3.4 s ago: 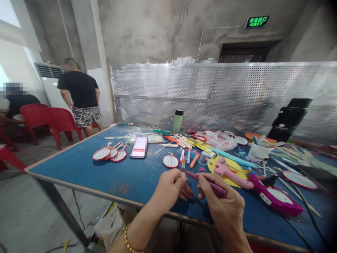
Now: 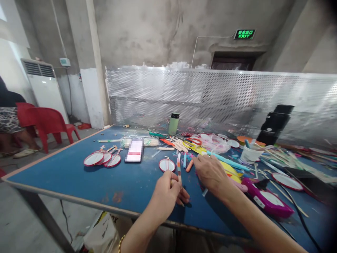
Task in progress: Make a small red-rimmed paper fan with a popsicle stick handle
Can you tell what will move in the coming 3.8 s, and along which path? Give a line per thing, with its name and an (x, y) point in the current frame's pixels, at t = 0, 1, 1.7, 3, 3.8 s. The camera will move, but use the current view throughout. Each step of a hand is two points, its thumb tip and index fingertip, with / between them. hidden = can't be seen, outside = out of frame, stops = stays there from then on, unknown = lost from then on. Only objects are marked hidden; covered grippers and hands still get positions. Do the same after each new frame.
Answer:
popsicle stick with colored stripes: (179, 171) (182, 176) (183, 179) hidden hidden
left hand: (182, 180)/(180, 182) (176, 190)/(181, 193) (172, 189)/(176, 194) (163, 191)/(168, 194) (163, 191)/(168, 194)

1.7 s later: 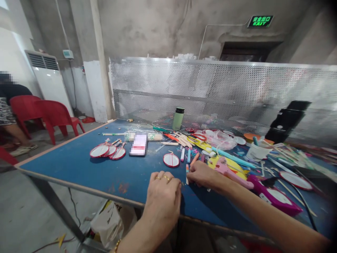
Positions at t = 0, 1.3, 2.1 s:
left hand: (177, 183)/(181, 188) (168, 184)/(172, 188) (167, 185)/(172, 188)

